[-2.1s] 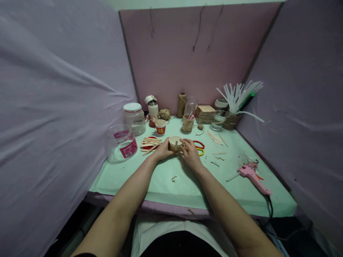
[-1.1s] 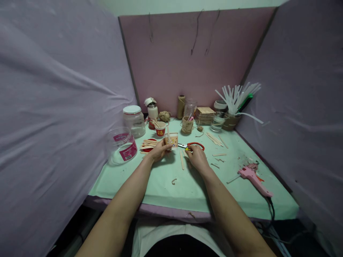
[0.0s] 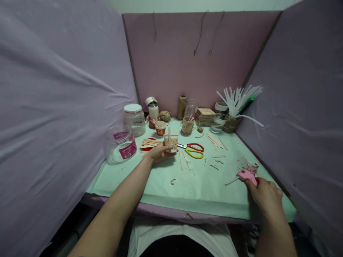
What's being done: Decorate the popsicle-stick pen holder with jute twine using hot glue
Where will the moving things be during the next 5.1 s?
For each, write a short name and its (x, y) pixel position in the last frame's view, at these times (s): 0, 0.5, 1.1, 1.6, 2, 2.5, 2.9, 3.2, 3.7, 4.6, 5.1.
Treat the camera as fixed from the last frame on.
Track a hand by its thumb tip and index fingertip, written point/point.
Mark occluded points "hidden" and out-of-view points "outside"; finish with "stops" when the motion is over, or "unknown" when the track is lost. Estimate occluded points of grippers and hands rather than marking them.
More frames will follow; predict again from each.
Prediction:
pink hot glue gun: (250, 177) (253, 163) (198, 170) (195, 170) stops
left hand: (174, 147)/(175, 142) (173, 144)/(176, 144) (173, 142)/(180, 144) stops
right hand: (246, 178)/(253, 178) (250, 168)/(241, 166) (200, 175)/(192, 176) (197, 175)/(189, 177) (196, 175)/(189, 178) (196, 175)/(189, 179) (196, 175)/(189, 178) (196, 175)/(189, 177) (196, 175)/(190, 179) stops

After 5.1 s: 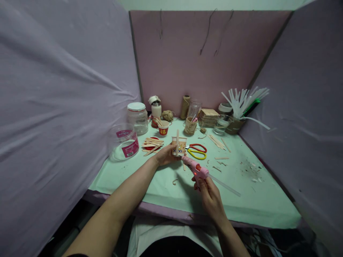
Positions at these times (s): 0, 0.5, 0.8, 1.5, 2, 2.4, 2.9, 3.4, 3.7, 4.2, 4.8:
small patterned cup pen holder: (179, 146) (180, 146) (180, 147) (179, 147) (182, 152) (182, 153) (182, 154) (182, 153) (182, 153) (181, 149) (176, 143)
pink hot glue gun: (198, 171) (198, 171) (198, 171) (201, 171) (206, 164) (205, 163) (204, 163) (204, 163) (204, 163) (224, 164) (249, 181)
left hand: (179, 144)/(184, 146) (179, 144)/(184, 146) (179, 144)/(183, 146) (178, 143)/(182, 144) (182, 149)/(186, 146) (183, 151)/(186, 147) (183, 151)/(186, 146) (183, 152)/(186, 146) (183, 152)/(186, 146) (181, 148)/(183, 145) (175, 141)/(178, 141)
right hand: (199, 177)/(194, 182) (199, 177)/(194, 183) (199, 177)/(194, 182) (202, 176)/(196, 180) (206, 170)/(197, 169) (204, 169)/(196, 168) (205, 169)/(197, 169) (205, 169)/(197, 170) (205, 169)/(198, 171) (225, 169)/(220, 167) (212, 161)/(211, 164)

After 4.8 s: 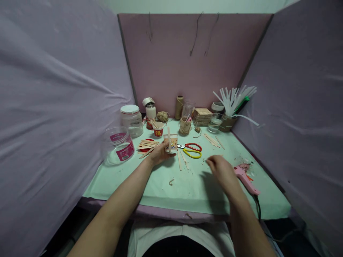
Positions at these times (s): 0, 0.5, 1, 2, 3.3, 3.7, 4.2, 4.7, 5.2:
small patterned cup pen holder: (171, 144) (169, 143) (171, 145) (172, 146) (176, 149) stops
wooden popsicle stick: (185, 163) (181, 158) (189, 139) (188, 135) (183, 144) stops
left hand: (170, 142)/(173, 142) (169, 140)/(172, 141) (172, 142)/(174, 142) (173, 143)/(176, 144) (177, 146)/(180, 147) stops
right hand: (207, 160)/(206, 162) (188, 156)/(188, 160) (184, 144)/(184, 144) (185, 138)/(186, 141) (185, 135)/(187, 133) (184, 136)/(185, 134) stops

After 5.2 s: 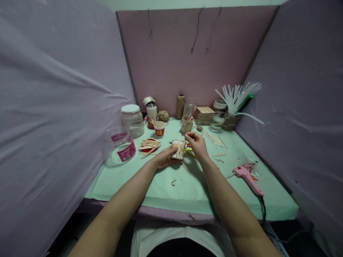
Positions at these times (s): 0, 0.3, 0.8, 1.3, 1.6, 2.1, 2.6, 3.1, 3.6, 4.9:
small patterned cup pen holder: (178, 150) (178, 151) (178, 151) (178, 151) (179, 151) (178, 152) (168, 141) (175, 143) (185, 147) (183, 149)
wooden popsicle stick: (183, 145) (183, 146) (182, 146) (182, 146) (182, 146) (181, 147) (166, 137) (176, 144) (186, 149) hidden
left hand: (179, 146)/(182, 147) (180, 147)/(182, 147) (180, 147)/(183, 147) (180, 148)/(183, 147) (180, 148)/(182, 148) (183, 153)/(182, 148) (170, 140)/(171, 139) (180, 151)/(176, 137) (187, 156)/(186, 139) (185, 159)/(186, 141)
right hand: (185, 135)/(185, 135) (184, 136)/(184, 136) (184, 135)/(184, 135) (184, 136)/(183, 136) (184, 136)/(183, 136) (182, 136)/(182, 136) (178, 145)/(181, 139) (182, 149)/(181, 140) (188, 153)/(185, 142) (189, 151)/(183, 145)

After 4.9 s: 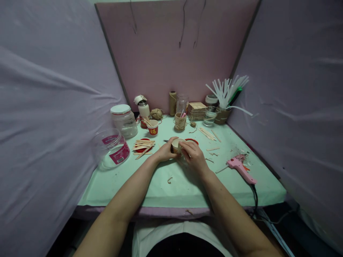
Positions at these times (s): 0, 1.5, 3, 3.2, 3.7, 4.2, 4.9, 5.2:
left hand: (179, 156)/(179, 138) (179, 148)/(181, 148) (181, 149)/(181, 151) stops
right hand: (183, 148)/(176, 142) (185, 148)/(182, 147) (188, 145)/(184, 143) (184, 146)/(181, 143) (184, 145)/(181, 146) (184, 145)/(181, 146) (184, 145)/(181, 146) (187, 145)/(182, 141)

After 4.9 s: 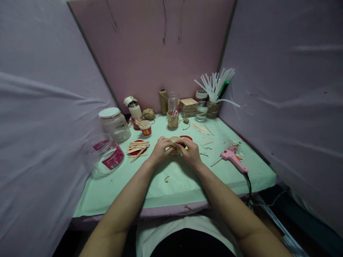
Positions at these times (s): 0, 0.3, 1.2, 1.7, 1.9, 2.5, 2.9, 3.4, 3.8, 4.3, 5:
small patterned cup pen holder: (175, 146) (174, 146) (175, 145) (169, 142) (168, 142) (172, 140) (170, 143) (169, 142) (161, 137) (149, 134) (160, 141)
wooden popsicle stick: hidden hidden (174, 146) (166, 143) (162, 141) (172, 135) (170, 138) (166, 138) (157, 135) (143, 131) (160, 137)
wooden popsicle stick: (174, 159) (174, 159) (174, 159) (174, 159) (174, 159) (174, 159) (174, 159) (174, 159) (174, 159) (167, 158) (168, 129)
left hand: (175, 147)/(176, 148) (174, 148)/(175, 149) (175, 153)/(175, 150) (169, 149)/(170, 146) (168, 146)/(166, 144) (169, 140)/(160, 129) (173, 141)/(171, 138) (177, 146)/(170, 138) (170, 139)/(162, 134) (148, 130)/(149, 131) (162, 135)/(162, 136)
right hand: (177, 143)/(174, 144) (180, 143)/(175, 139) (183, 141)/(179, 141) (183, 141)/(179, 142) (175, 148)/(175, 143) (173, 147)/(172, 142) (172, 150)/(172, 143) (171, 152)/(170, 142) (172, 151)/(173, 139) (173, 158)/(172, 160) (165, 134)/(167, 135)

